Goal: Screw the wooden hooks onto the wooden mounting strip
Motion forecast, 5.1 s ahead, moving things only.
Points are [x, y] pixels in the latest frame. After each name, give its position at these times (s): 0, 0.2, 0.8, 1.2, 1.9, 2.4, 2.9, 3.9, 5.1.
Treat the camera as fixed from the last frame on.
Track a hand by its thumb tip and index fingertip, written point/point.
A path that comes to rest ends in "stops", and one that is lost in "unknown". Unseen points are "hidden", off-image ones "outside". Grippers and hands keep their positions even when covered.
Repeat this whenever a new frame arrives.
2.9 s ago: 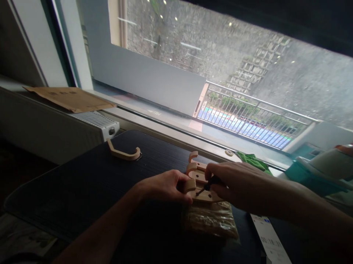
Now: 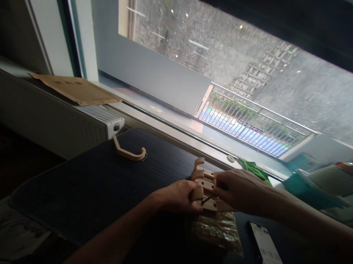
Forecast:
black-handled screwdriver: [214, 194] [223, 194] [232, 201] [228, 198] [230, 197] [220, 198] [217, 197] [214, 198] [214, 195]
right hand: [216, 189]/[222, 195] [226, 190]/[229, 196] [237, 199]/[234, 205] [229, 194]/[231, 200] [233, 195]/[234, 203] [230, 197]/[225, 199] [226, 197]/[219, 201] [222, 193]/[219, 200] [216, 190]/[221, 196]

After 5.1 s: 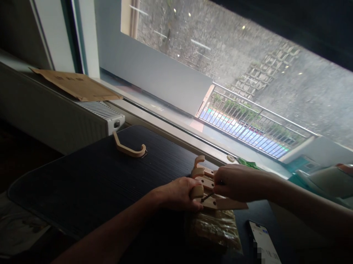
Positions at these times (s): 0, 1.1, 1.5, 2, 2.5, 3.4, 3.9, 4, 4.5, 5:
black-handled screwdriver: [214, 192] [213, 204] [216, 199] [215, 204] [218, 203] [219, 201] [214, 201] [215, 200] [215, 201] [220, 203]
left hand: [202, 210]/[201, 200] [203, 217]/[204, 206] stops
right hand: [216, 188]/[221, 194] [216, 205]/[212, 209] [220, 201]/[223, 205] [218, 206]/[215, 205] [225, 204]/[225, 207] [227, 203]/[220, 204] [217, 200]/[221, 207] [216, 200]/[221, 206] [223, 202]/[222, 209] [229, 204]/[230, 211]

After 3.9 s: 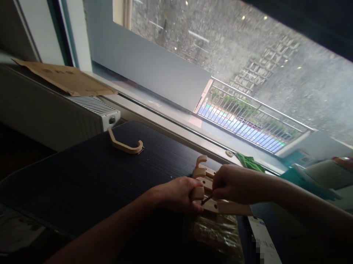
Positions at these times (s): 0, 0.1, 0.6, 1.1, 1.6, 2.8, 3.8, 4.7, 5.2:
black-handled screwdriver: [212, 196] [213, 195] [213, 196] [218, 198] [214, 195] [215, 196] [215, 196] [240, 207] [236, 200]
left hand: [202, 212]/[200, 201] [202, 213]/[201, 200] [202, 213]/[202, 200] [202, 212]/[201, 201] [201, 212]/[202, 202] [201, 213]/[201, 201] [202, 212]/[202, 201] [209, 214]/[209, 203] [205, 212]/[206, 203]
right hand: [215, 195]/[219, 202] [214, 195]/[219, 200] [221, 196]/[220, 204] [227, 198]/[228, 206] [220, 197]/[219, 203] [229, 197]/[224, 205] [219, 194]/[226, 204] [244, 200]/[248, 210] [239, 174]/[233, 188]

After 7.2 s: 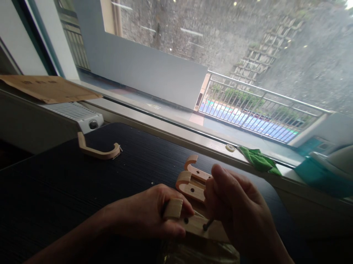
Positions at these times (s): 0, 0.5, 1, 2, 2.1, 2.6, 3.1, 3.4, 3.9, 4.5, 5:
black-handled screwdriver: [212, 219] [207, 226] [211, 215] [222, 221] [226, 225] [224, 223] [221, 234] [223, 230] [219, 225] [245, 240] [301, 243]
left hand: [183, 236]/[192, 220] [182, 236]/[192, 226] [184, 236]/[193, 220] [185, 240]/[193, 225] [184, 241]/[193, 225] [186, 240]/[193, 221] [186, 240]/[194, 222] [187, 241]/[193, 223] [189, 240]/[194, 220] [189, 230]/[192, 213] [189, 232]/[192, 216]
right hand: [215, 164]/[221, 209] [200, 175]/[213, 219] [221, 163]/[215, 198] [223, 214]/[232, 223] [227, 213]/[237, 226] [230, 223]/[239, 232] [232, 234]/[236, 252] [226, 228]/[244, 240] [218, 227]/[239, 230] [251, 252]/[249, 249] [309, 254]/[295, 251]

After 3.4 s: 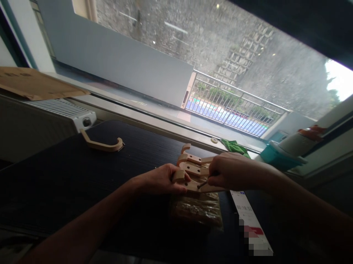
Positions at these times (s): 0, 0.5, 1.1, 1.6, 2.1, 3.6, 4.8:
black-handled screwdriver: [208, 181] [207, 180] [220, 182] [253, 190] [243, 195] [252, 213] hidden
right hand: [210, 179]/[220, 184] [206, 180]/[218, 181] [223, 185]/[222, 187] [256, 193]/[250, 195] [249, 205]/[238, 200] [259, 221]/[250, 219] outside

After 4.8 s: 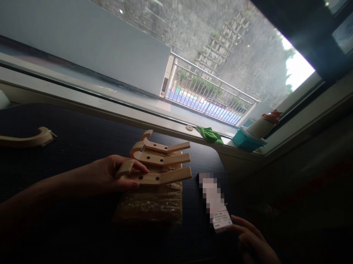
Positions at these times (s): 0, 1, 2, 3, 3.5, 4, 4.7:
black-handled screwdriver: hidden [166, 164] [140, 171] [133, 173] [128, 175] [135, 173] [183, 165]
left hand: [141, 184]/[145, 175] [135, 191]/[146, 180] [133, 194]/[144, 180] [133, 192]/[138, 185] [132, 192]/[127, 188] [131, 193]/[133, 187] [130, 199]/[148, 175]
right hand: [241, 244]/[235, 248] [169, 165]/[165, 174] [150, 171]/[150, 180] [145, 165]/[148, 173] [135, 169]/[139, 176] [140, 180]/[136, 177] [182, 168]/[181, 168]

